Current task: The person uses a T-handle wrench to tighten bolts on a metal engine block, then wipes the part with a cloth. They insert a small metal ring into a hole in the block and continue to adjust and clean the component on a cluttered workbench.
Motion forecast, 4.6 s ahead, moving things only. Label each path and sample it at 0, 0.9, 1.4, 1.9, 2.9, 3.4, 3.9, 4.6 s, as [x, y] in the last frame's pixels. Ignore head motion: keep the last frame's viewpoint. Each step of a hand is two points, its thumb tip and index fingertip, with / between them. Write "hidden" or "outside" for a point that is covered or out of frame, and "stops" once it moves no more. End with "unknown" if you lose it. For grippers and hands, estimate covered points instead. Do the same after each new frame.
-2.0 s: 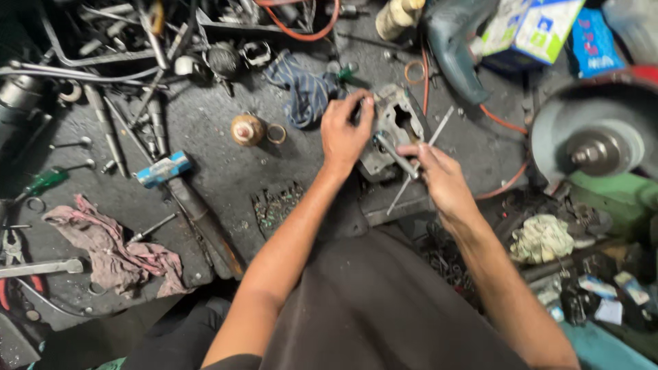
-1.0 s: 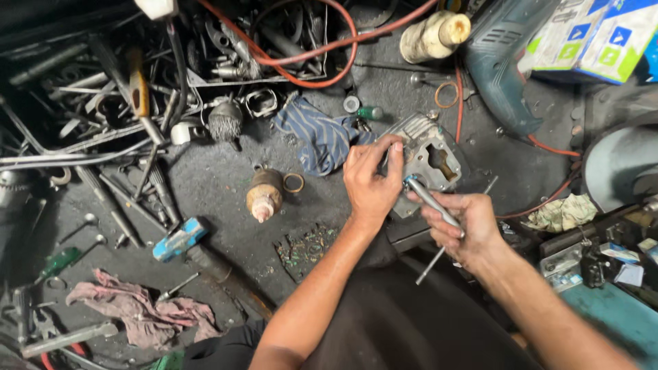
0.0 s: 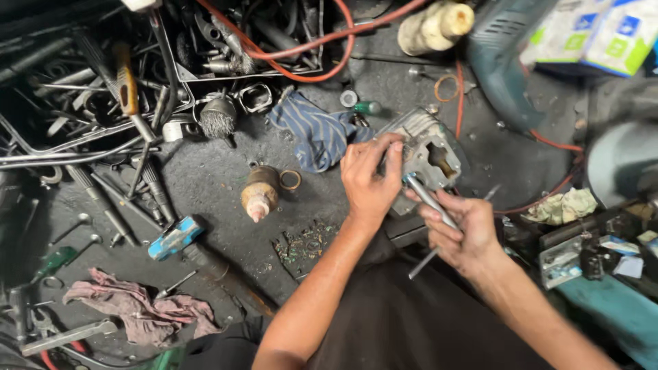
grey metal engine cylinder head: [424, 159] [400, 140] [367, 167] [395, 207] [401, 208] stops
steel T-handle wrench: [435, 206] [528, 200] [550, 181] stops
small metal engine valve: hidden [495, 112] hidden hidden hidden [510, 122] [490, 203] [419, 210]
left hand: [397, 144]/[396, 139] [376, 107]/[364, 90] [340, 195]/[327, 196] [353, 255]/[345, 244] [325, 264]/[314, 268] [324, 285]/[330, 267] [387, 262]/[375, 246] [390, 246]/[382, 238]
right hand: [439, 188]/[407, 193] [496, 211]/[498, 199] [491, 188]/[494, 176] [419, 221]/[411, 208] [423, 238]/[420, 224] [488, 106]/[497, 109] [484, 193]/[494, 195] [413, 195]/[424, 192]

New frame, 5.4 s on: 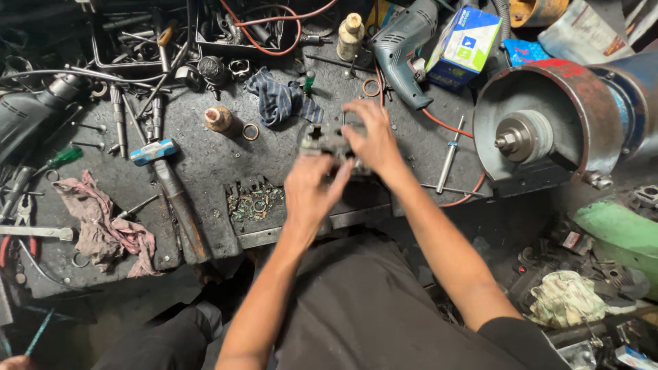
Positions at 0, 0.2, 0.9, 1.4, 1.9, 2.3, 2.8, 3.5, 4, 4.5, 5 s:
grey metal engine cylinder head: [333, 149] [343, 128] [345, 131] [345, 128] [345, 130] [344, 128] [343, 128] [346, 128] [341, 126] [332, 121] [326, 116]
left hand: [348, 167]/[336, 167] [348, 119]/[335, 108] [355, 147]/[336, 102] [341, 158]/[327, 102] [353, 157]/[331, 106] [343, 156]/[331, 104] [347, 159]/[332, 108] [354, 160]/[332, 109] [345, 156]/[331, 102] [335, 152]/[324, 99] [336, 141]/[317, 90]
right hand: [345, 131]/[346, 109] [339, 103]/[336, 87] [342, 94]/[339, 92] [339, 91]/[334, 89] [334, 90]/[331, 99] [336, 85]/[334, 80] [337, 92]/[335, 101] [332, 94]/[330, 96] [326, 94]/[324, 88] stops

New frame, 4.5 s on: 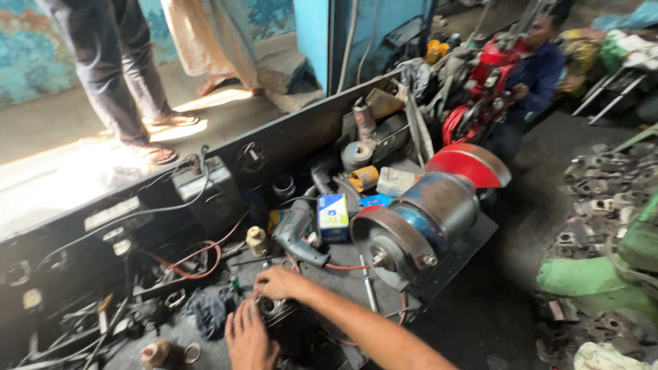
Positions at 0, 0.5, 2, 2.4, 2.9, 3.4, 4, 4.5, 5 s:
grey metal engine cylinder head: [269, 308] [264, 307] [277, 305] [278, 307] [282, 314] [278, 316] [273, 316] [277, 357] [281, 365]
left hand: [279, 335]/[252, 294] [279, 324]/[246, 290] [279, 336]/[252, 292] [288, 328]/[252, 294] [286, 342]/[261, 301] [289, 340]/[256, 304] [287, 342]/[251, 304] [284, 361]/[289, 358] outside
right hand: [255, 288]/[256, 286] [254, 286]/[253, 284] [258, 287]/[256, 288] [260, 290]/[258, 292] [265, 297]/[263, 297] [258, 295]/[257, 298] [253, 291]/[251, 295] [282, 336]/[278, 334] [286, 362]/[282, 348]

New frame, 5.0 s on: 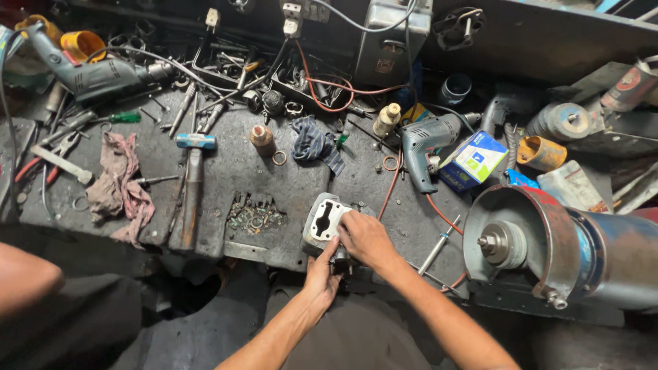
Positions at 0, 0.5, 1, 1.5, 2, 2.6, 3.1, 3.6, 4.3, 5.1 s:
grey metal engine cylinder head: [330, 226] [331, 223] [310, 208] [305, 207] [307, 207] [303, 206] [303, 214] [293, 246] [267, 231] [267, 231]
dirty pink rag: [120, 189] [120, 189] [120, 189] [120, 189] [120, 189] [120, 189] [120, 189] [120, 189] [134, 187] [255, 145]
left hand: [334, 240]/[327, 241] [324, 238]/[315, 225] [311, 245]/[305, 239] [260, 226]/[270, 221] [289, 211]/[282, 171] [291, 207]/[298, 174] [293, 208]/[298, 174] [273, 241]/[263, 222] [133, 206]/[127, 198] [230, 188]/[235, 177]
right hand: [337, 230]/[342, 218] [406, 156]/[404, 145] [393, 157]/[390, 153] [402, 151]/[402, 148] [333, 236]/[349, 220] [300, 233]/[314, 214] [319, 216]/[329, 204] [337, 252]/[347, 236] [238, 216]/[234, 209] [277, 134]/[267, 132]

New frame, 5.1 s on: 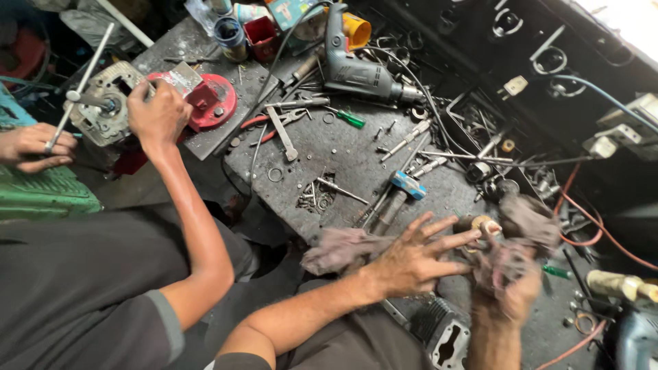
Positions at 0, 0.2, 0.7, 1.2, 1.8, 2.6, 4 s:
dirty pink rag: [504, 257] [540, 271] [404, 223] [412, 219] stops
metal engine valve with dark head: hidden hidden hidden [299, 100] [366, 169] [410, 266] [416, 274]
left hand: [439, 270]/[456, 267] [405, 220]/[409, 222] [301, 94]/[295, 91] [299, 95]/[294, 90] [368, 166]/[368, 168] [410, 251]/[414, 254] [416, 274]/[428, 261]
right hand: [530, 257]/[517, 244] [559, 265]/[560, 254] [414, 267]/[417, 249] [401, 265]/[407, 246] [413, 241]/[413, 229] [425, 268]/[420, 262] [437, 269]/[433, 266]

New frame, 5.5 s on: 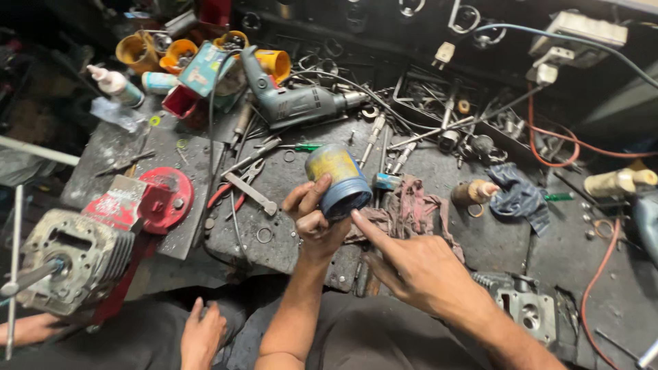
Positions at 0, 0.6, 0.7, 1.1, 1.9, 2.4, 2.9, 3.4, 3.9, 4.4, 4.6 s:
metal engine valve with dark head: hidden hidden hidden hidden hidden [442, 228] [444, 229] [445, 223] [438, 219] [462, 246] [457, 239]
blue and yellow paste jar: [338, 180] [352, 190] [356, 189] [249, 150] [154, 131] [214, 138] stops
left hand: [355, 194]/[324, 212] [373, 222]/[340, 227] [370, 220]/[343, 229] [278, 154]/[252, 157] [184, 117]/[164, 112] [414, 228]/[426, 220] [424, 233]/[426, 231] [427, 232]/[427, 231] [423, 227]/[414, 227] [447, 248]/[426, 242] [447, 247]/[421, 237]
right hand: [369, 265]/[358, 213] [365, 259]/[364, 219] [364, 260]/[364, 221] [415, 277]/[400, 247] [500, 240]/[436, 217] [506, 249]/[461, 209] [494, 271]/[452, 224] [455, 276]/[453, 222] [420, 265]/[454, 218] [481, 286]/[476, 216] [458, 293]/[465, 224]

